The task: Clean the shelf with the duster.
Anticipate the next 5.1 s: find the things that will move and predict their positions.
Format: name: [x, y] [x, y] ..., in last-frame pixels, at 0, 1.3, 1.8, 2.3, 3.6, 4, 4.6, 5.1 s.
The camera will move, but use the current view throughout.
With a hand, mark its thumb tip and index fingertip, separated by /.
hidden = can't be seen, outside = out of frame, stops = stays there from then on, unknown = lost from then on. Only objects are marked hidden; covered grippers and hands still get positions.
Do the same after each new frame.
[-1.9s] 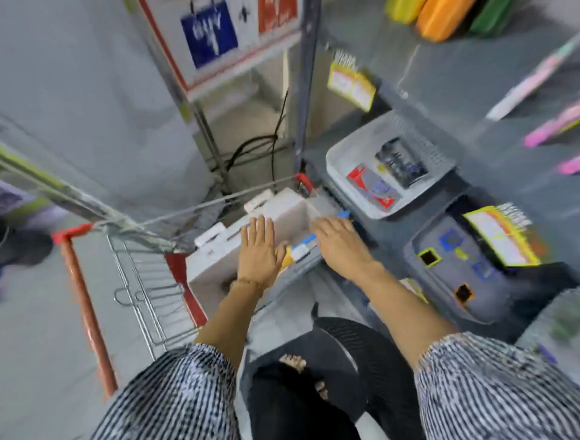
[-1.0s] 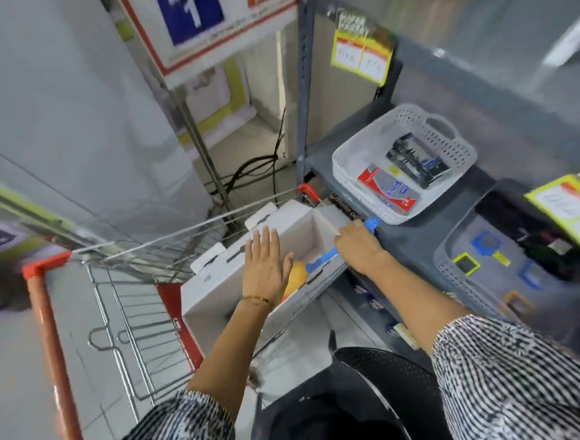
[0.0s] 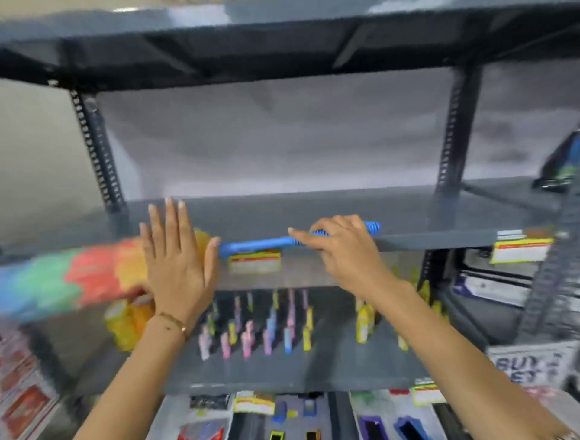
rainbow feather duster with blue handle: [138, 264] [529, 199] [544, 218] [383, 218] [265, 202] [383, 207] [214, 226] [181, 197]
left hand: [213, 235]/[182, 204] [364, 228]/[345, 221] [363, 228]/[345, 220] [356, 212]/[337, 200] [264, 220]/[251, 213] [268, 226]/[258, 223] [203, 227]/[185, 222] [177, 222]/[159, 208]
right hand: [324, 249]/[295, 233] outside outside [456, 258]/[457, 258] [346, 222]/[335, 217] [447, 241]/[446, 242] [288, 258]/[277, 244] [279, 208]/[266, 201]

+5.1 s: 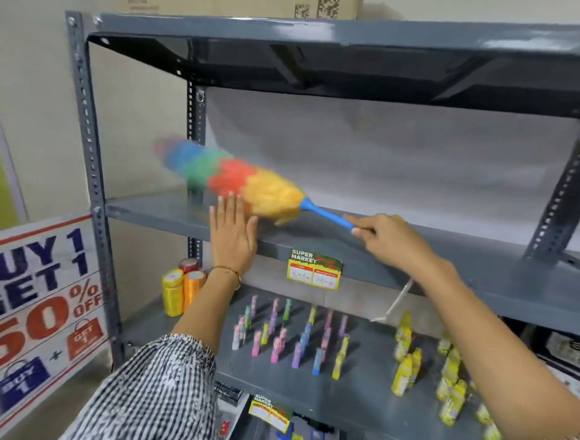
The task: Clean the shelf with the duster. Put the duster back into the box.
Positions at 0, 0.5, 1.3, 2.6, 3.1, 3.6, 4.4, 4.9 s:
rainbow feather duster with blue handle: [268, 194] [299, 213] [243, 221] [262, 188] [265, 191] [227, 212] [132, 359] outside
left hand: [253, 215]/[238, 198] [296, 223]/[287, 207] [300, 222]/[279, 195] [293, 221]/[283, 198] [293, 221]/[283, 199] [286, 220]/[267, 195] [148, 374]/[131, 351] outside
right hand: [354, 228]/[341, 217] [376, 234]/[362, 223] [348, 240]/[330, 230] [324, 200]/[315, 195] [317, 203]/[311, 204] [324, 223]/[308, 216] [219, 305]/[201, 302] outside

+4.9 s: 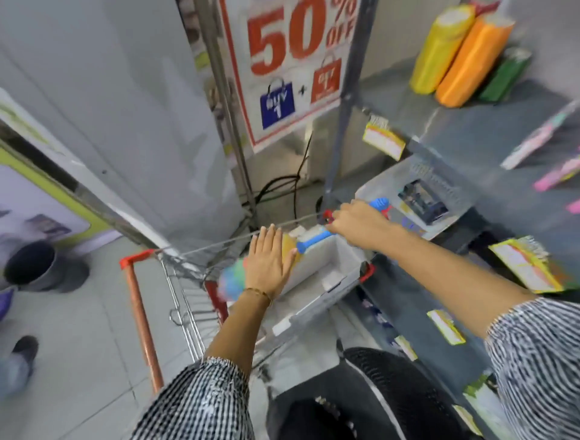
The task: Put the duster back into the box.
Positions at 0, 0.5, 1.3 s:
rainbow feather duster with blue handle: [287, 247] [298, 265] [300, 293]
left hand: [293, 247]/[278, 229] [282, 277]/[267, 258] [291, 277]/[279, 260]
right hand: [344, 225]/[337, 227] [383, 240]/[366, 232] [345, 262]/[336, 266]

